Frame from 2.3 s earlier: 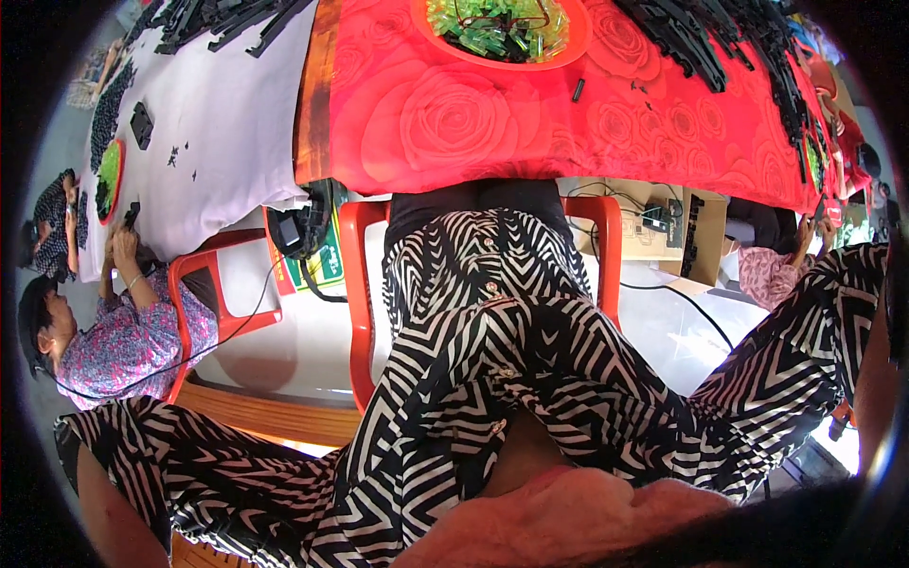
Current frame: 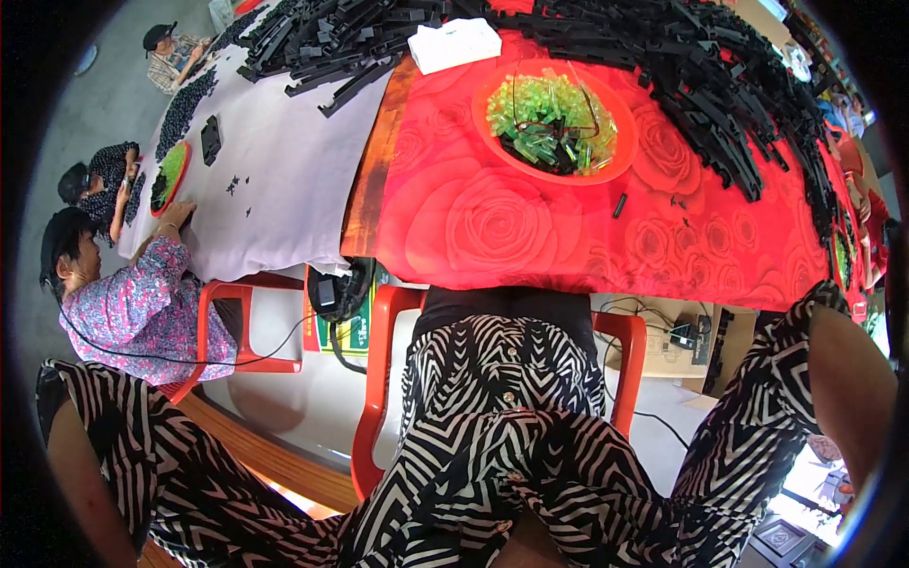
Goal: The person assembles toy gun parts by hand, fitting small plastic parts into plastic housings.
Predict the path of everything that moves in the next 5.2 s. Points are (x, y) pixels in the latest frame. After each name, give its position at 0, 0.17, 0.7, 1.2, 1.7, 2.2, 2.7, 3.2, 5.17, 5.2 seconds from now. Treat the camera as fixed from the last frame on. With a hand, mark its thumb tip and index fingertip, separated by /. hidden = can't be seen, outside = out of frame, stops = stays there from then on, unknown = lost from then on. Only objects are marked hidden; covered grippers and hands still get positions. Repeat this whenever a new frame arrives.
crumpled white tissue: hidden hidden hidden (577, 246) (485, 302) (377, 331) (380, 333) (286, 346) (206, 107) (206, 107)

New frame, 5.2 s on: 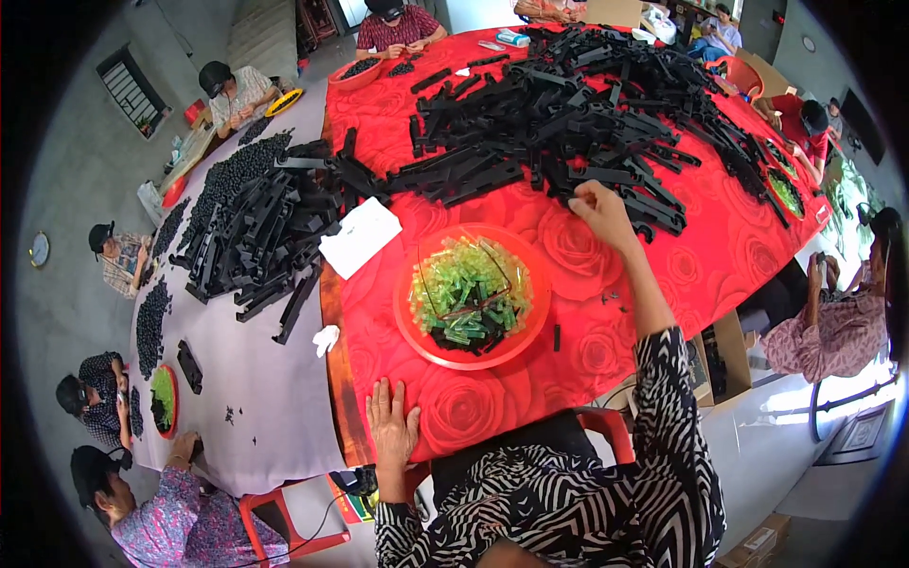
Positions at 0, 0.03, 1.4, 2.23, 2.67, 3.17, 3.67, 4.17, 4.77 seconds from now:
red bowl of green vials: (472, 295) (472, 295) (470, 315) stops
bunch of black plastic housings: (547, 114) (547, 114) (547, 114) (463, 152) (470, 198) (473, 205) (494, 197) (498, 202) (489, 204)
left hand: (415, 412)/(395, 388) (416, 411)/(396, 387) (402, 286)/(423, 280) (406, 290)/(427, 286) (408, 288)/(426, 279) (405, 294)/(423, 285) stops
right hand: (564, 209)/(571, 199) (568, 202)/(577, 193) (511, 177)/(536, 169) (454, 161)/(449, 139) (466, 205)/(457, 175) (458, 116)/(470, 103) (477, 136)/(494, 123) (485, 163)/(505, 150) (529, 127)/(545, 125)

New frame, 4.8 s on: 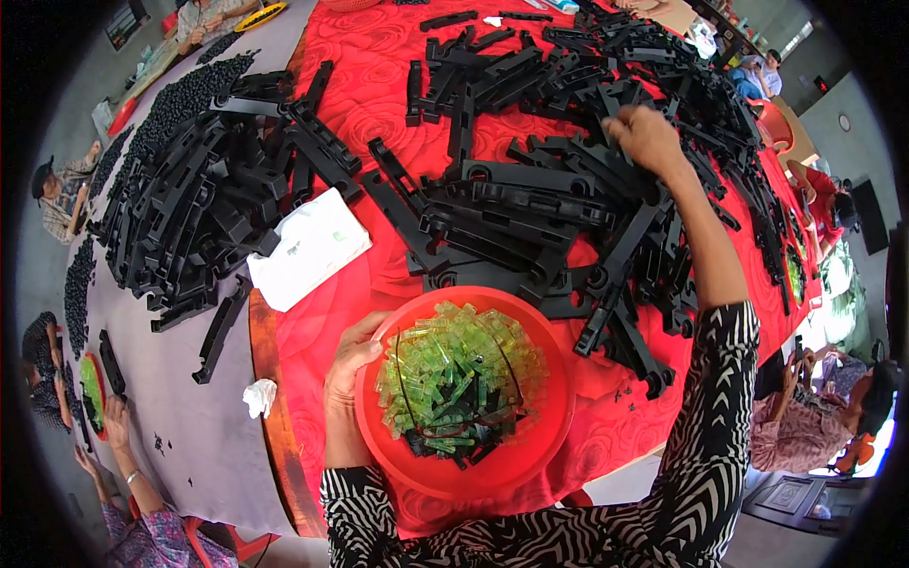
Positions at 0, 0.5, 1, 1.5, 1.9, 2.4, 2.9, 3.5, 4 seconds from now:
red bowl of green vials: (464, 392) (466, 392) (469, 373) (468, 380) (468, 380) (468, 380) (476, 388) (454, 434) (465, 442)
left hand: (379, 346)/(401, 317) (386, 342)/(407, 312) (358, 303)/(384, 293) (383, 451)/(355, 417) (370, 469)/(352, 439) (369, 483)/(345, 455) (399, 412)/(396, 399) (385, 465)/(382, 440) (360, 466)/(376, 450)
right hand: (603, 122)/(622, 127) (602, 150)/(611, 121) (627, 201)/(626, 187) (618, 424)/(607, 420) (575, 444)/(578, 433) (546, 457)/(557, 433) (570, 388)/(562, 368) (525, 431)/(527, 409) (585, 423)/(581, 410)

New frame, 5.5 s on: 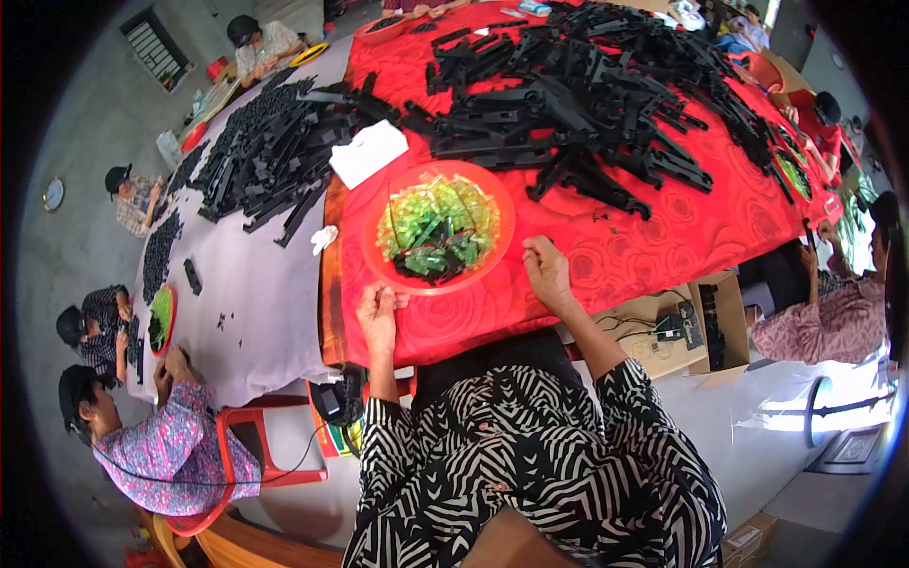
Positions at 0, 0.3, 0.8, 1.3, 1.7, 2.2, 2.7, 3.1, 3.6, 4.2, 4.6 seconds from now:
long black plastic housing: hidden hidden hidden hidden (634, 164) (626, 154) (496, 188) (487, 276) (458, 304) (458, 316) (458, 316)
left hand: (387, 286)/(390, 282) (382, 286)/(387, 284) (384, 291)/(387, 286) (391, 291)/(393, 285) (392, 290)/(394, 284) (381, 285)/(389, 281) (405, 257)/(409, 255) (419, 319)/(390, 286) (408, 352)/(374, 309) (447, 334)/(439, 313) (447, 332)/(437, 311)
right hand: (528, 253)/(526, 245) (527, 253)/(525, 245) (610, 200)/(618, 183) (615, 196)/(626, 181) (634, 190)/(639, 187) (662, 179)/(657, 170) (560, 206)/(548, 202) (553, 256)/(540, 263) (517, 276)/(509, 287) (554, 265)/(555, 256) (552, 243)/(550, 238)

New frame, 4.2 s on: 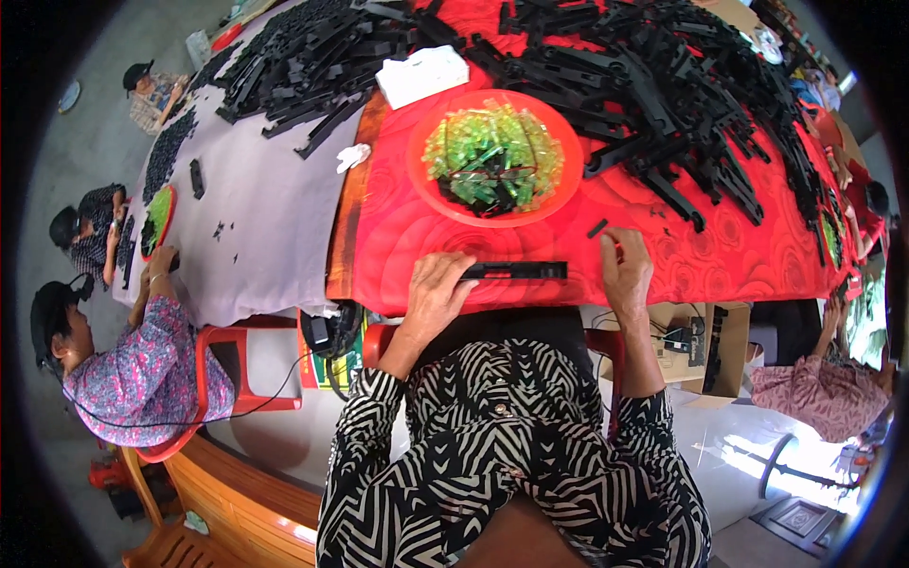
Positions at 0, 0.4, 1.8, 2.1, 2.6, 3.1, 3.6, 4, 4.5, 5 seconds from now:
red-framed eyeglasses: (489, 170) (489, 170) (462, 170) (456, 167) (438, 154) (300, 309) (371, 537) outside hidden hidden
long black plastic housing: (503, 270) (503, 270) (461, 270) (454, 260) (387, 270) stops
left hand: (474, 284)/(472, 259) (474, 281)/(471, 257) (453, 277)/(442, 249) (445, 271)/(434, 245) (370, 168)/(348, 152) (329, 271)/(300, 227) outside/(190, 538) unknown
right hand: (604, 242)/(607, 233) (612, 219)/(610, 214) (506, 142)/(520, 136) (506, 140)/(514, 134) (523, 123)/(520, 103) (628, 244)/(653, 166) (617, 512)/(738, 508) unknown

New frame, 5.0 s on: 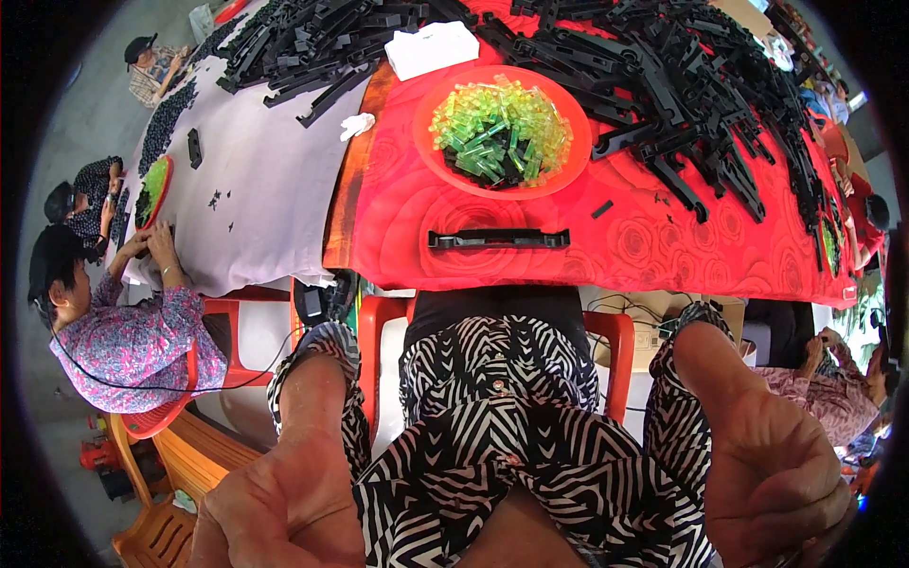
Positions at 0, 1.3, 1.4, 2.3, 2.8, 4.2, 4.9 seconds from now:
long black plastic housing: (498, 239) (495, 238) (496, 238) (494, 245) (492, 246) (487, 246) (475, 242)
small green vial: hidden (517, 143) (520, 149) (493, 248) (489, 248) hidden hidden
left hand: outside (454, 243)/(449, 218) (461, 248)/(456, 219) (465, 259)/(468, 233) (475, 271)/(479, 244) (475, 272)/(481, 249) (455, 264)/(459, 247)

